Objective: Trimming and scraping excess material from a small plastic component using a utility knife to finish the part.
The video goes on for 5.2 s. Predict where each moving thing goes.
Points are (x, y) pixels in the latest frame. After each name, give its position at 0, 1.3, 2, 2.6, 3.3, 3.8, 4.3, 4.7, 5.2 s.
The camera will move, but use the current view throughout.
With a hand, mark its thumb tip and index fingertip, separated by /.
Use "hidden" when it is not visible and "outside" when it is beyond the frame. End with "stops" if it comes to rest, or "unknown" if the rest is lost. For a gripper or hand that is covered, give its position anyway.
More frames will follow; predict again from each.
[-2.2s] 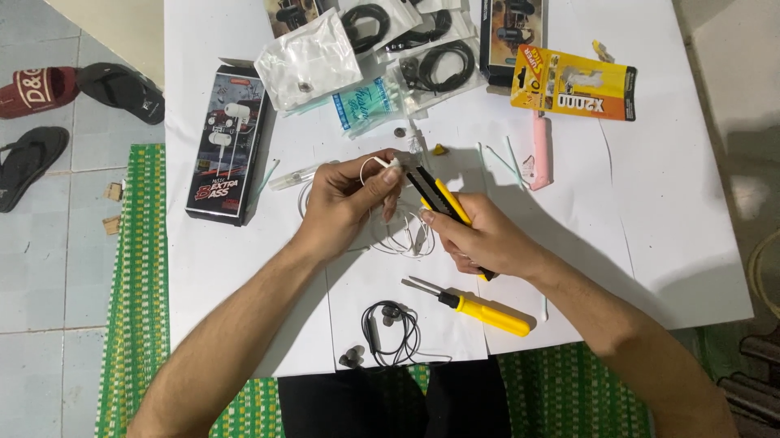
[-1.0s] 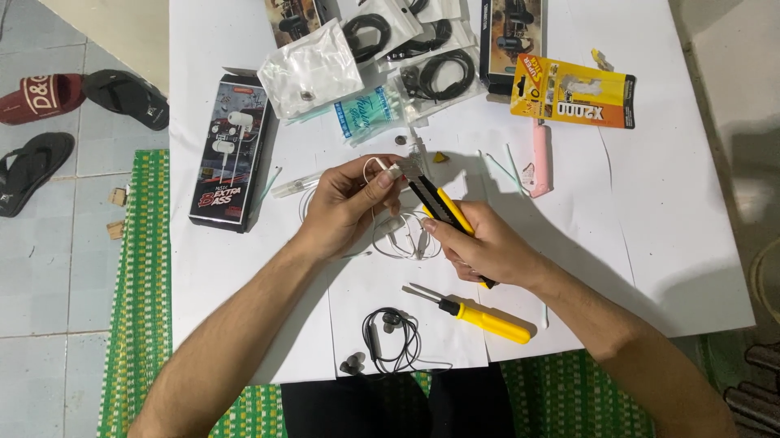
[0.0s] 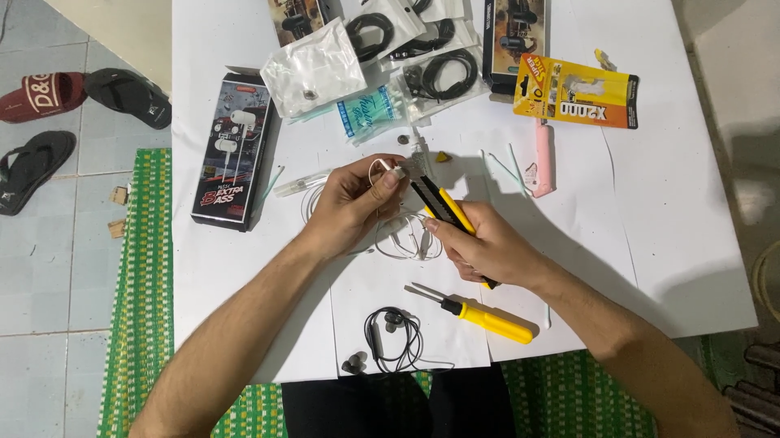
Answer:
left hand: (397, 172)/(409, 174) (410, 187)/(416, 192) (404, 170)/(410, 195) (407, 180)/(409, 209) (401, 184)/(407, 202) (395, 178)/(401, 196) (396, 177)/(406, 198) (401, 183)/(407, 211) (405, 182)/(404, 215)

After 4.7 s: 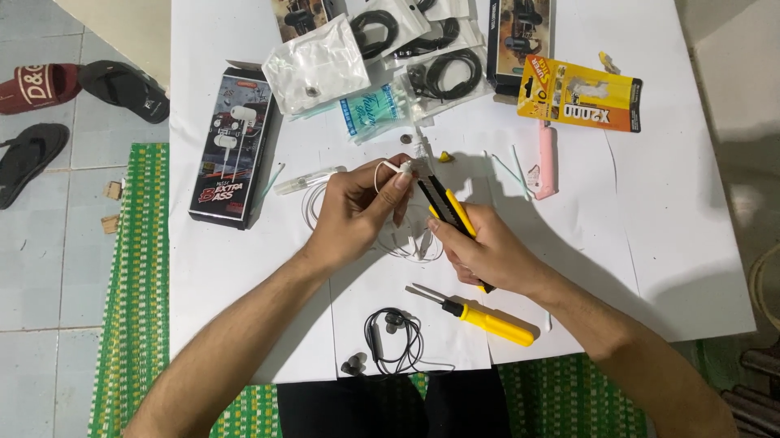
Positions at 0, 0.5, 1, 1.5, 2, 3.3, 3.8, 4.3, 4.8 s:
yellow and black utility knife: (452, 220) (450, 220) (453, 218) (454, 217) (455, 219) (435, 208) (486, 151) (466, 159) (461, 150)
white wired earphones: (405, 169) (407, 172) (406, 172) (403, 171) (404, 169) (390, 155) (396, 162) (430, 169) (441, 166)
left hand: (405, 181)/(410, 210) (409, 181)/(407, 214) (398, 176)/(408, 198) (399, 172)/(414, 177) (401, 169)/(414, 183) (379, 132)/(418, 147) (385, 147)/(417, 196) (427, 179)/(421, 216) (400, 204)/(399, 174)
right hand: (435, 224)/(452, 249) (435, 225)/(451, 250) (436, 222)/(453, 247) (435, 224)/(452, 246) (437, 222)/(452, 245) (415, 207)/(432, 235) (469, 143)/(473, 179) (444, 169)/(427, 162) (449, 149)/(459, 169)

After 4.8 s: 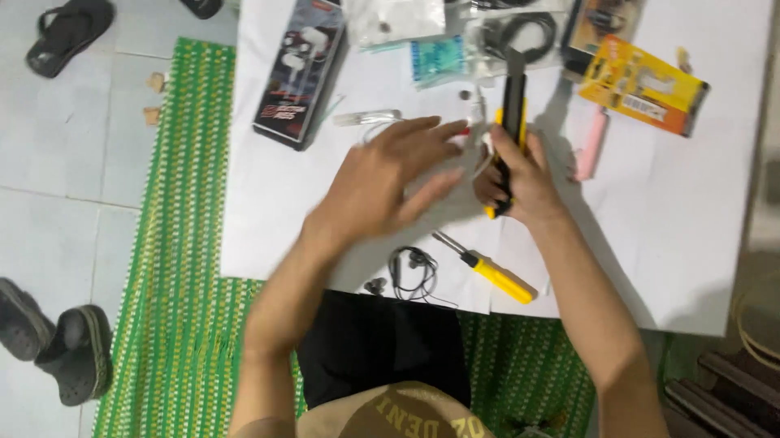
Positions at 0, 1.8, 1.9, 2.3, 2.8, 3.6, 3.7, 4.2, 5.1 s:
yellow and black utility knife: (509, 131) (632, 266) (607, 223) (490, 132) (488, 131) (530, 129) (530, 130) stops
white wired earphones: (487, 141) (608, 287) (581, 247) (475, 149) (469, 140) (504, 129) (511, 134) (500, 124) (502, 125)
right hand: (500, 129)/(501, 148) (286, 237)/(286, 240) (329, 200)/(328, 203) (479, 143)/(476, 146) (479, 137)/(473, 141) (497, 143)/(502, 131) (494, 146)/(500, 134) (502, 141)/(501, 124) (508, 135)/(511, 137)

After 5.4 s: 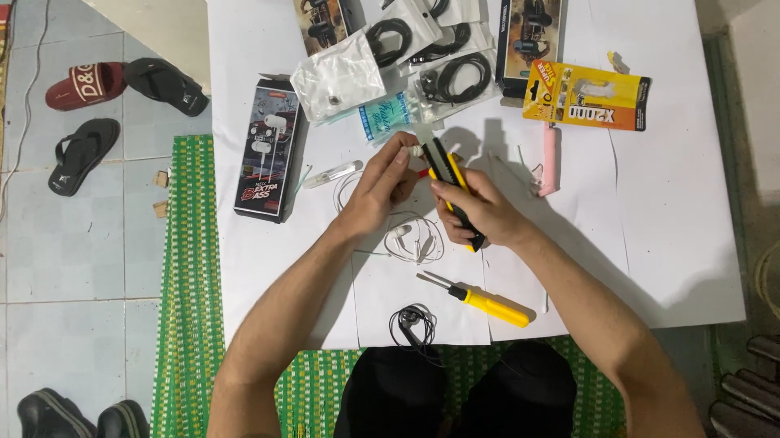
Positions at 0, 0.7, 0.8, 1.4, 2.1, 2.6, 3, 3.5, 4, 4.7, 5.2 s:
white wired earphones: (414, 151) (401, 147) (400, 148) (400, 149) (397, 144) (405, 145) (405, 145) (409, 149) (406, 144) stops
left hand: (401, 150)/(423, 158) (397, 150)/(418, 147) (398, 149)/(417, 146) (393, 149)/(422, 141) (394, 147)/(412, 135) (403, 150)/(413, 136) (404, 157)/(413, 138) (409, 157)/(420, 143) (399, 149)/(412, 135) stops
right hand: (438, 182)/(442, 202) (430, 188)/(439, 208) (430, 189)/(439, 207) (425, 189)/(436, 208) (428, 192)/(438, 214) (427, 193)/(437, 218) (427, 194)/(438, 218) (430, 193)/(441, 220) (427, 195)/(434, 213) stops

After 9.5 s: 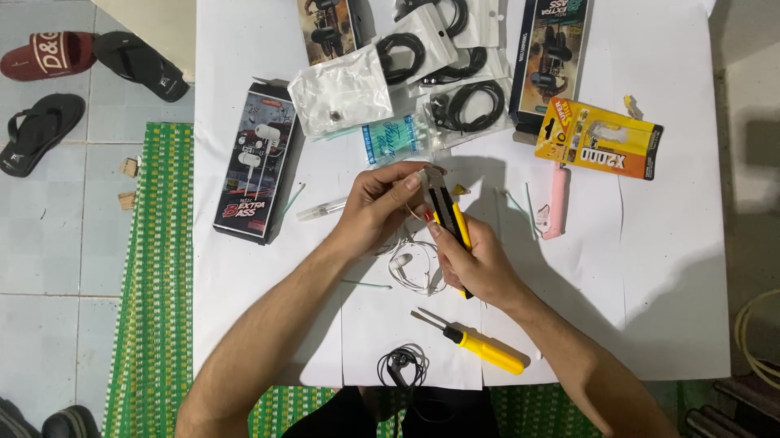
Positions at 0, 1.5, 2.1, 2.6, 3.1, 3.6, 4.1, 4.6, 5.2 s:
white wired earphones: (420, 175) (416, 180) (412, 184) (408, 189) (406, 193) (413, 192) (419, 200) (419, 199) (415, 191)
left hand: (418, 177)/(434, 171) (410, 184)/(427, 172) (404, 191)/(423, 178) (400, 201)/(419, 180) (398, 208)/(417, 190) (414, 204)/(431, 182) (410, 207)/(428, 193) (411, 207)/(430, 194) (409, 198)/(426, 185)

